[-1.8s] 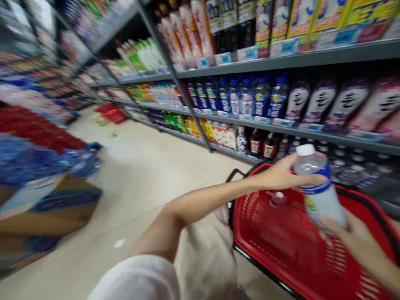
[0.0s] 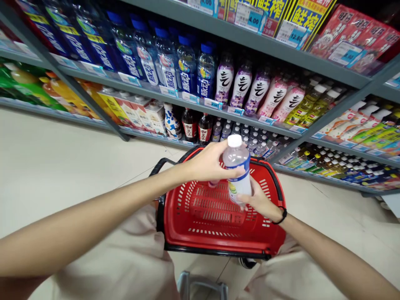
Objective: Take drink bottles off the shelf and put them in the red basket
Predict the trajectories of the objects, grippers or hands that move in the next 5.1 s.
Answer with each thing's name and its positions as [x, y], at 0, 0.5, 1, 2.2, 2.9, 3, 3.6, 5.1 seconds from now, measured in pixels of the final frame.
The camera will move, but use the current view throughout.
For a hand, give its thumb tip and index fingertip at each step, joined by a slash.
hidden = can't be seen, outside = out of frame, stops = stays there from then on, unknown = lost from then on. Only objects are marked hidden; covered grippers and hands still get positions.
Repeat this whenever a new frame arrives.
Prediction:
clear drink bottle with blue and white label: [238, 170] [245, 168] [239, 157] [234, 160] [238, 154] [240, 150] [241, 151] [246, 193]
left hand: [243, 173]/[245, 150] [239, 154]/[240, 143] [228, 134]/[228, 142] [222, 138]/[223, 147] [219, 135]/[223, 139] [218, 132]/[223, 132] [219, 129]/[223, 125] [245, 175]/[246, 188]
right hand: [234, 196]/[235, 181] [257, 170]/[238, 193] [259, 167]/[245, 170] [249, 185]/[266, 171] [254, 175]/[265, 156] [257, 170]/[267, 156] [256, 176]/[275, 167] [245, 208]/[256, 180]

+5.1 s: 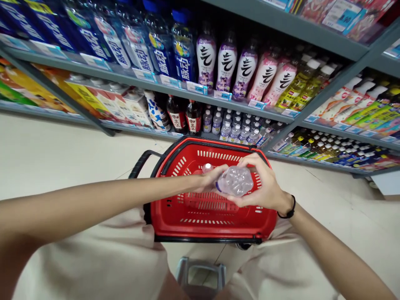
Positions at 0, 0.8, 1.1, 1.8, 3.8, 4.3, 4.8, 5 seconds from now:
clear drink bottle with blue and white label: [234, 182] [223, 166] [228, 176] [215, 173] [220, 170] stops
clear drink bottle with blue and white label: hidden hidden hidden hidden [224, 130] [207, 125] [201, 110] [217, 137]
left hand: [233, 163]/[235, 177] [226, 157]/[223, 148] [228, 176]/[229, 172] [217, 172]/[216, 167] [227, 130]/[222, 127] [212, 122]/[201, 119] [191, 91]/[184, 82] [206, 104]/[200, 107]
right hand: [229, 197]/[240, 168] [226, 191]/[222, 168] [243, 191]/[246, 182] [252, 193]/[258, 189] unknown

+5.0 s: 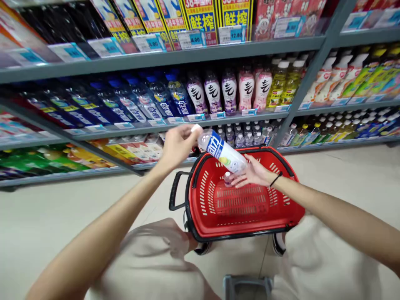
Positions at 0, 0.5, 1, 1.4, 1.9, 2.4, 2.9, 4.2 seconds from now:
clear drink bottle with blue and white label: [221, 151] [233, 165] [235, 167] [233, 164] [226, 164] [228, 161] [230, 162] [232, 165]
left hand: [203, 129]/[201, 132] [213, 147]/[215, 140] [214, 149]/[216, 141] [213, 146]/[215, 137] [211, 144]/[215, 136] [212, 144]/[217, 139] [216, 150]/[225, 142] [222, 158]/[229, 148]
right hand: [241, 157]/[230, 173] [244, 164]/[235, 186] [245, 166]/[238, 191] [244, 164]/[235, 182] [236, 173]/[232, 172] [234, 177]/[240, 165] [234, 180]/[238, 163] [235, 181]/[239, 164]

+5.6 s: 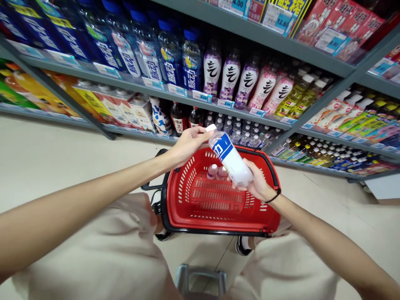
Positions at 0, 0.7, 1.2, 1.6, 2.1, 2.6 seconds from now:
left hand: [217, 132]/[210, 136] [215, 130]/[210, 133] [216, 130]/[211, 136] [213, 128]/[210, 130] stops
right hand: [242, 159]/[226, 169] [231, 172]/[230, 164] [247, 157]/[229, 171] [239, 162]/[229, 168] [232, 171]/[231, 168] [250, 156]/[231, 177]

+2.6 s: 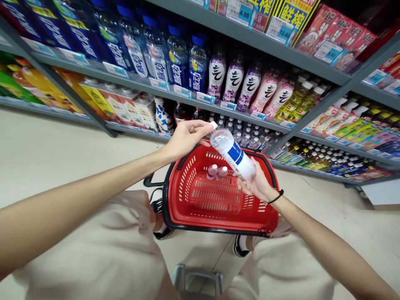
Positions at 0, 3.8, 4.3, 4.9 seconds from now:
clear drink bottle with blue and white label: [233, 153] [231, 175] stops
clear drink bottle with blue and white label: hidden [237, 139] [232, 137] [244, 122]
left hand: [217, 125]/[214, 131] [240, 138]/[236, 136] [234, 136]/[229, 134] [242, 105]/[238, 97]
right hand: [250, 156]/[232, 176] [240, 226]/[231, 209] unknown

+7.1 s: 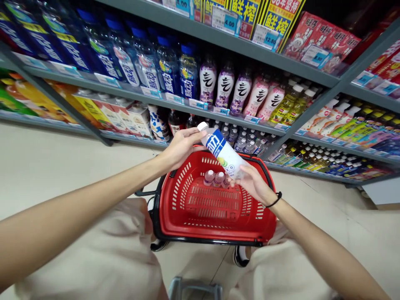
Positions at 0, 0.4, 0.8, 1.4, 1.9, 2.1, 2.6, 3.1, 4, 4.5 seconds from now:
left hand: [212, 132]/[211, 133] [207, 131]/[209, 132] [205, 133]/[209, 132] [208, 129]/[208, 129] [211, 126]/[211, 126] [209, 126]/[211, 127] [207, 124]/[208, 126] [204, 125]/[207, 124] [206, 123]/[206, 122] [209, 128]/[204, 124]
right hand: [239, 166]/[229, 161] [235, 174]/[249, 152] [238, 175]/[247, 155] [245, 165]/[245, 160] [248, 161]/[229, 180] [247, 163]/[234, 188] [233, 174]/[225, 178] [227, 180]/[237, 164] [238, 170]/[233, 172] [240, 165]/[224, 179]

